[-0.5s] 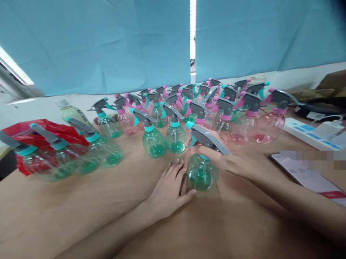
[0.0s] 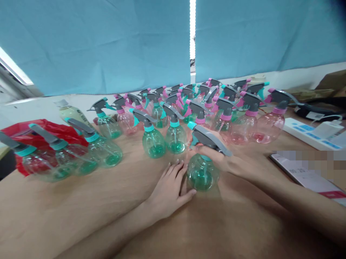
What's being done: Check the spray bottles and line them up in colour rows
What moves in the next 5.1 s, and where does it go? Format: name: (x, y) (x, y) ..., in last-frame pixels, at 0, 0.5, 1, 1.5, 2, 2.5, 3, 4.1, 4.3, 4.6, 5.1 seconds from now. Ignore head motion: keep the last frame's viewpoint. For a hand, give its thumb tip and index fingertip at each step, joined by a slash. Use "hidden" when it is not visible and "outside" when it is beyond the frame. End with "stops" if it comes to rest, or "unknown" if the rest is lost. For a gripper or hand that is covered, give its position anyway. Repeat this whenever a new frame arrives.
green spray bottle: (204, 163) (203, 162) (203, 162) (203, 163) (204, 162) (205, 163) (203, 163) (136, 177) (125, 176) (125, 165) (126, 148)
right hand: (195, 149)/(193, 138) (195, 149)/(185, 141) (195, 149)/(186, 142) (196, 149)/(187, 142) (196, 147)/(196, 147) (194, 147)/(197, 149) (191, 147)/(188, 142) (98, 166)/(109, 161) (83, 173)/(104, 161) (106, 170)/(118, 150) (116, 149)/(123, 136)

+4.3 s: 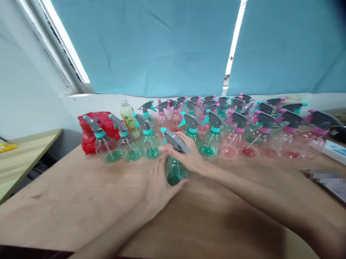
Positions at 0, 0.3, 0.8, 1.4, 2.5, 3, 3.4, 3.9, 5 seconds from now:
green spray bottle: (176, 163) (172, 154) (170, 141) (170, 136) stops
green spray bottle: (192, 135) (192, 135) (192, 135) (191, 135) (203, 159) (247, 170) (266, 173) (268, 169) (253, 163)
left hand: (184, 176)/(168, 153) (178, 170)/(164, 150) (172, 169)/(164, 153) (172, 168)/(166, 154) (212, 178)/(196, 153) (267, 196)/(242, 161) (289, 207)/(262, 163) (240, 192)/(234, 166) (233, 188)/(224, 168)
right hand: (161, 151)/(169, 146) (165, 154)/(172, 141) (164, 140)/(170, 130) (171, 143)/(173, 130) (202, 141)/(213, 145) (264, 159)/(258, 143) (281, 150)/(286, 152) (272, 144)/(277, 151) (253, 143)/(246, 139)

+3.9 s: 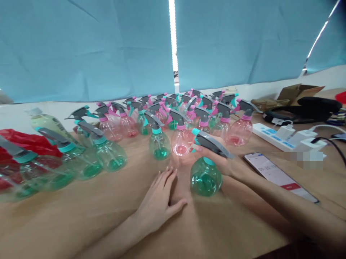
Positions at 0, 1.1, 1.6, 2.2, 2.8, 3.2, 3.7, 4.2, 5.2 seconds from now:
green spray bottle: (207, 168) (195, 165) (182, 165) stops
left hand: (184, 200)/(180, 172) (180, 196)/(173, 175) (177, 194)/(168, 172) (177, 194)/(170, 172) stops
right hand: (195, 148)/(202, 153) (181, 149)/(178, 144) (166, 151)/(166, 146) (165, 150)/(165, 149) (167, 150)/(165, 143) (165, 150)/(165, 148) (166, 151)/(169, 149) (166, 152)/(164, 145) (167, 150)/(169, 149)

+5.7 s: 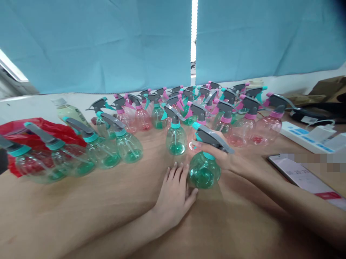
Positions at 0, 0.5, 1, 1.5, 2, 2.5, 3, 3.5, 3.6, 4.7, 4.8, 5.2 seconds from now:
right hand: (193, 142)/(203, 147) (191, 145)/(191, 141) (192, 146)/(193, 141) (195, 146)/(187, 137) (199, 146)/(198, 144) (202, 149)/(204, 146) (199, 149)/(190, 144) (198, 149)/(187, 139) (198, 150)/(188, 139) (192, 147)/(197, 148) (192, 146)/(197, 147) (195, 147)/(191, 140)

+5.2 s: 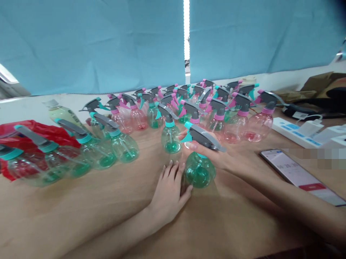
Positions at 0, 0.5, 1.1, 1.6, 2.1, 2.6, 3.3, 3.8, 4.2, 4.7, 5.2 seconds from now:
green spray bottle: (201, 161) (199, 161) (185, 164) (144, 152) (147, 143) (144, 141) (145, 137) stops
green spray bottle: (171, 134) (171, 134) (171, 134) (171, 134) (171, 134) (171, 134) (170, 137) (173, 150) (187, 171) (214, 174) (203, 160)
left hand: (190, 185)/(185, 167) (190, 185)/(184, 167) (169, 190)/(167, 172) (137, 203)/(137, 188) (140, 206)/(140, 189) (140, 206)/(142, 189) (147, 200)/(149, 185) (166, 189)/(159, 166) (197, 190)/(181, 160) (228, 199)/(213, 159) (197, 187)/(187, 159)
right hand: (186, 146)/(183, 139) (186, 150)/(186, 147) (185, 173)/(190, 158) (140, 159)/(148, 144) (143, 145)/(149, 140) (145, 143)/(151, 138) (164, 137)/(175, 124) (168, 153)/(179, 139) (183, 184)/(193, 164) (204, 160)/(201, 154) (191, 135)/(191, 141)

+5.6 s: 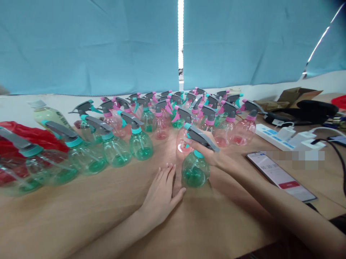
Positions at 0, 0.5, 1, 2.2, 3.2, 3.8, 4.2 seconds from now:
green spray bottle: (196, 161) (195, 163) (188, 161) (183, 159) stops
right hand: (188, 141)/(191, 146) (186, 144)/(183, 142) (178, 144)/(180, 143) (172, 143)/(169, 139) (173, 140)/(184, 144) (173, 145)/(168, 137) (174, 144)/(168, 129)

